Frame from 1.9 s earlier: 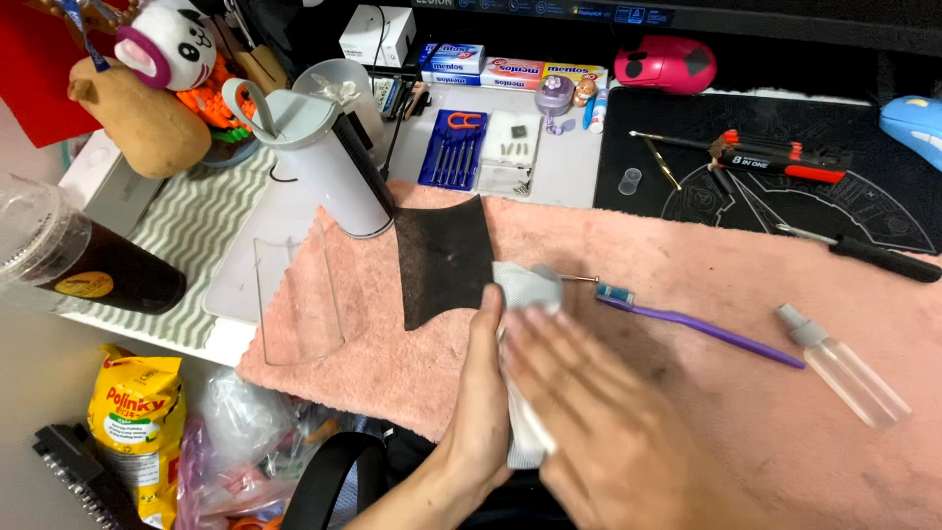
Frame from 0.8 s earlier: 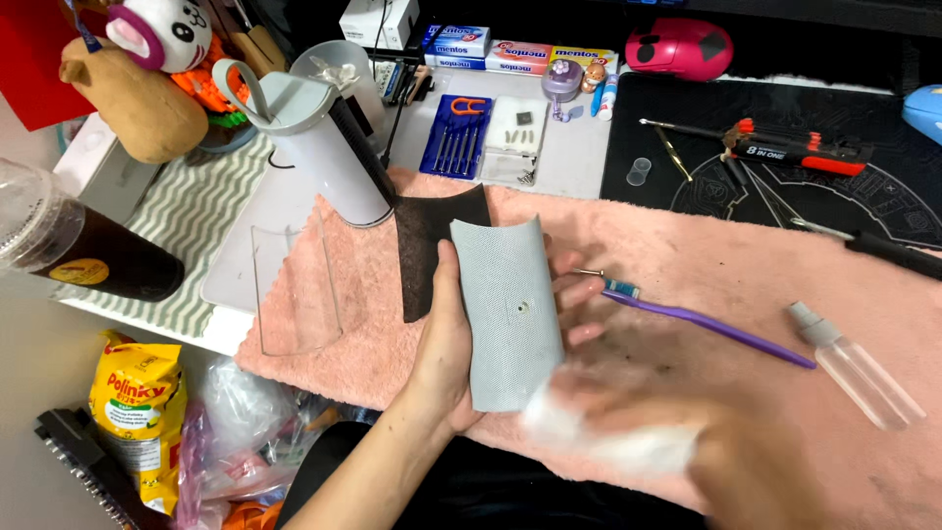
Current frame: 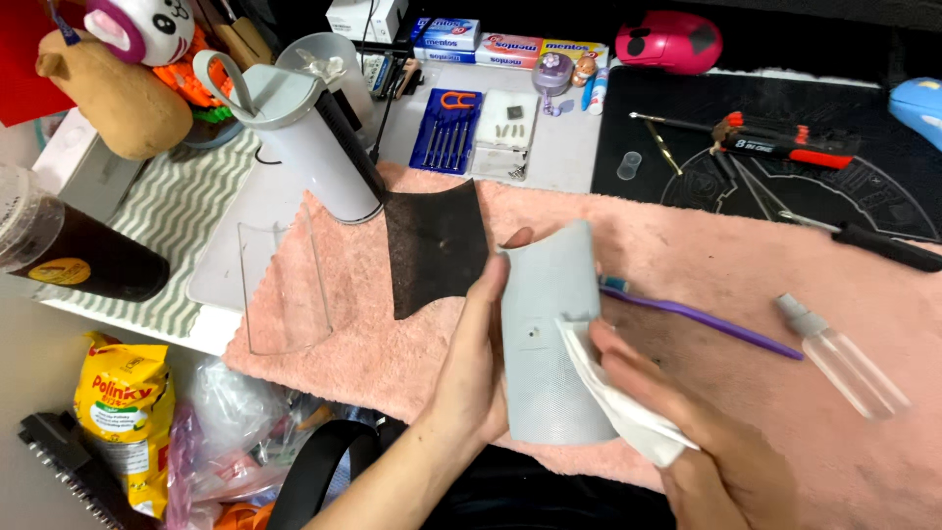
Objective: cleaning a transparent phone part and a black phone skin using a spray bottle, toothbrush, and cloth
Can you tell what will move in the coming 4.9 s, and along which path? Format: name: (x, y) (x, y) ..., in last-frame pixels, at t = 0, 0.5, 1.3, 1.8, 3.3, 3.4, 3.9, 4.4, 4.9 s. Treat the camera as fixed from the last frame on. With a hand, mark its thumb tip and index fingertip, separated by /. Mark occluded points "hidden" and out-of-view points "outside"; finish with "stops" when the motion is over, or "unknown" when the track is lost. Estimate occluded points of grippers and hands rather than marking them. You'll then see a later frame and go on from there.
light gray curved plastic shell: (551, 336) (532, 339) (531, 335) (538, 348) (530, 333) (527, 336) (510, 301) (512, 306) (502, 315)
white cleaning cloth: (621, 397) (627, 332) (652, 282) (571, 263) (552, 258) (554, 258) (552, 371) (508, 375) (498, 305)
left hand: (503, 264)/(551, 239) (527, 311)/(539, 239) (479, 281)/(564, 251) (513, 294)/(522, 271) (509, 275)/(556, 254) (509, 280)/(550, 253) (466, 254)/(530, 250) (460, 256)/(535, 255) (458, 259)/(541, 247)
right hand: (659, 441)/(592, 374) (652, 362)/(638, 288) (668, 330)/(665, 266) (577, 340)/(537, 286) (559, 300)/(554, 253) (555, 315)/(546, 260) (569, 385)/(544, 352) (513, 406)/(501, 379) (495, 331)/(484, 311)

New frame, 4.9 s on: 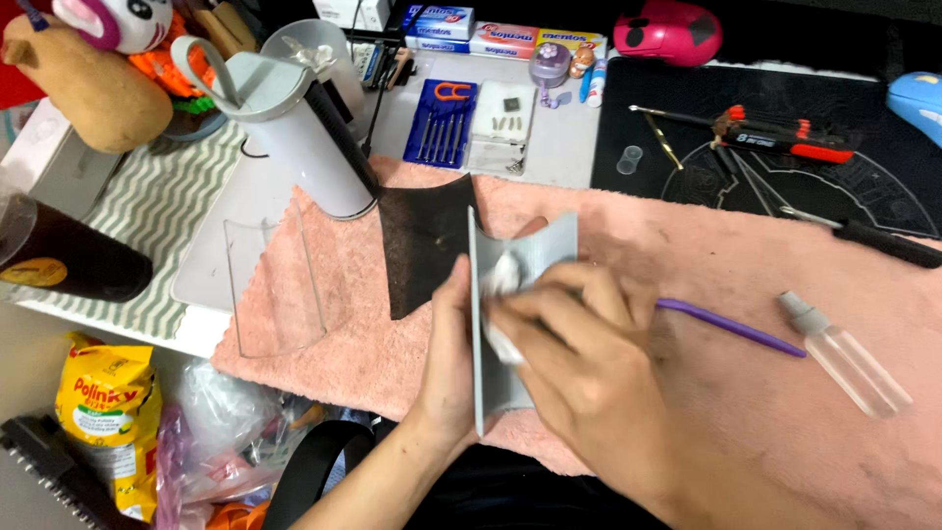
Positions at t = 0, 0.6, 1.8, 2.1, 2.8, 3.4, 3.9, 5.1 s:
light gray curved plastic shell: (508, 317) (498, 343) (468, 317) (475, 308) (619, 340) (680, 267) (607, 314) hidden
white cleaning cloth: (503, 306) (489, 264) outside stops
black phone skin: (425, 240) (425, 240) (425, 240) (425, 240) (425, 240) (429, 240) (451, 232) (583, 347)
left hand: (462, 259)/(548, 246) (469, 268)/(531, 249) (463, 246)/(522, 258) (470, 239)/(527, 243) (546, 297)/(581, 278) (417, 245)/(355, 182) (415, 228)/(434, 207) (586, 345)/(584, 304)
right hand: (502, 335)/(491, 313) (501, 284)/(485, 248) outside outside (644, 349)/(628, 331) (709, 279)/(702, 268) (638, 317)/(631, 311) (733, 332)/(723, 312)

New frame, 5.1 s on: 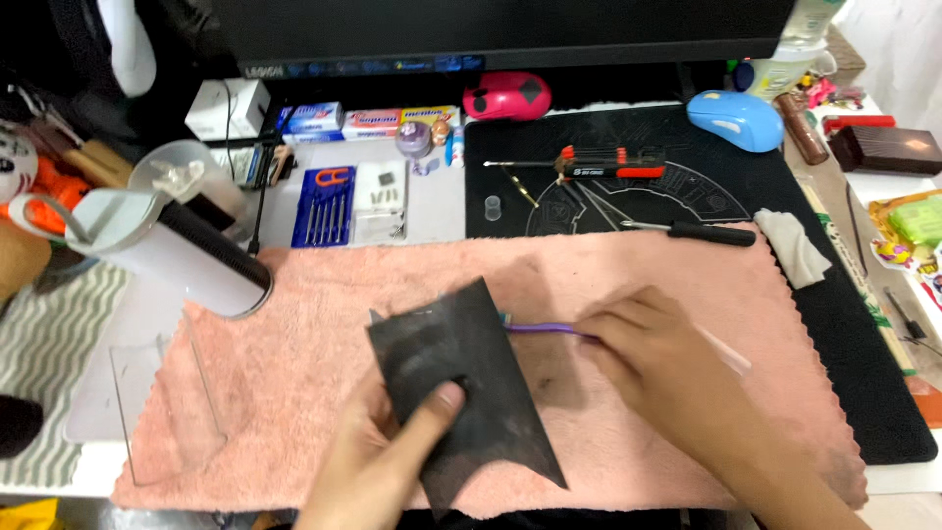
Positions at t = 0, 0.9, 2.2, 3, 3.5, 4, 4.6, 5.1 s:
black phone skin: (462, 390) (545, 344) (557, 357) stops
purple toothbrush: (577, 330) (647, 281) (641, 288) stops
small clear spray bottle: (721, 350) (721, 350) (691, 367) (614, 421) (617, 428) (616, 433) (624, 389) (623, 340)
left hand: (451, 390)/(452, 351) (568, 399)/(504, 298) (395, 355)/(382, 303) (489, 404)/(512, 341) (465, 393)/(491, 335) (463, 389)/(491, 338) (474, 416)/(509, 364) (479, 420)/(507, 379)
right hand: (582, 345)/(572, 328) (668, 283)/(671, 269) (631, 370)/(648, 343) (590, 424)/(557, 358) (586, 445)/(580, 390) (583, 439)/(564, 373) (593, 402)/(574, 339) (594, 352)/(575, 301)

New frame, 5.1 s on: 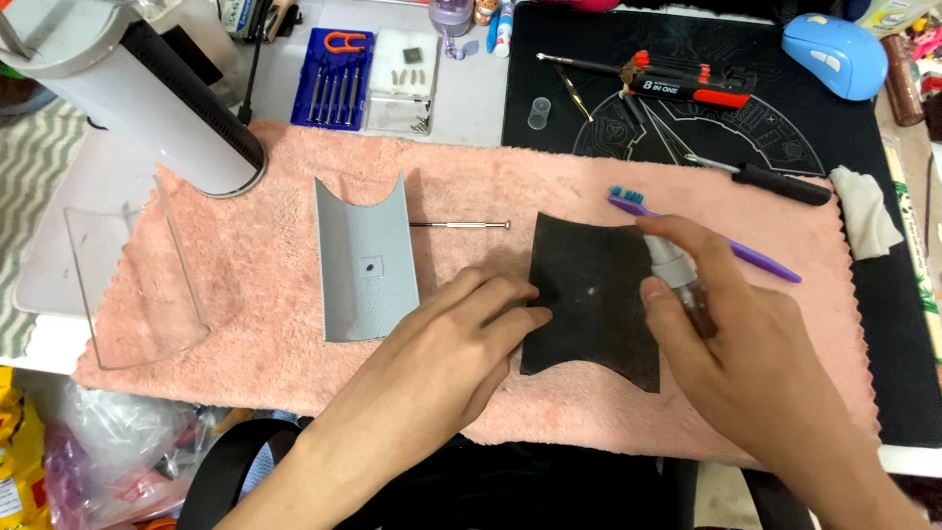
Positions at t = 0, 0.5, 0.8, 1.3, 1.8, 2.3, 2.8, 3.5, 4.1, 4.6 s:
purple toothbrush: (709, 237) (709, 237) (709, 237) (709, 237) (707, 215) (615, 354) (607, 299) (613, 236) (630, 302) (630, 296)
small clear spray bottle: (684, 287) (718, 355) (790, 335) (797, 325) (778, 325) stops
left hand: (512, 351)/(554, 311) (517, 354)/(572, 324) (528, 366)/(580, 329) (601, 412)/(618, 365) (654, 474)/(613, 389) (618, 488)/(585, 406) (617, 484)/(581, 401) (613, 475)/(577, 399) (621, 469)/(579, 383) (622, 462)/(576, 373)
right hand: (653, 296)/(639, 234) (684, 358)/(667, 308) (742, 349)/(747, 281) (749, 328)/(750, 276) (715, 233)/(710, 227) (635, 359)/(621, 349) (623, 314)/(618, 306) (625, 241)/(623, 237) (651, 318)/(641, 314) (651, 306)/(644, 303)

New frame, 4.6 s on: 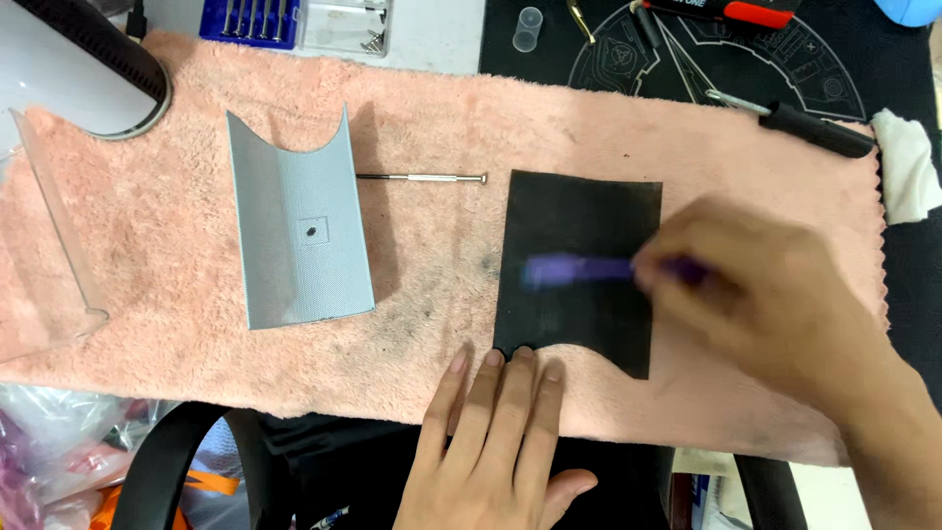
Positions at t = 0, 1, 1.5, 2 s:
purple toothbrush: (626, 269) (655, 214) (673, 204) (659, 303)
left hand: (606, 484)/(554, 364) (623, 441)/(564, 345) stops
right hand: (651, 282)/(641, 278) (675, 215)/(669, 211) (694, 213)/(688, 208) (689, 298)/(672, 292)

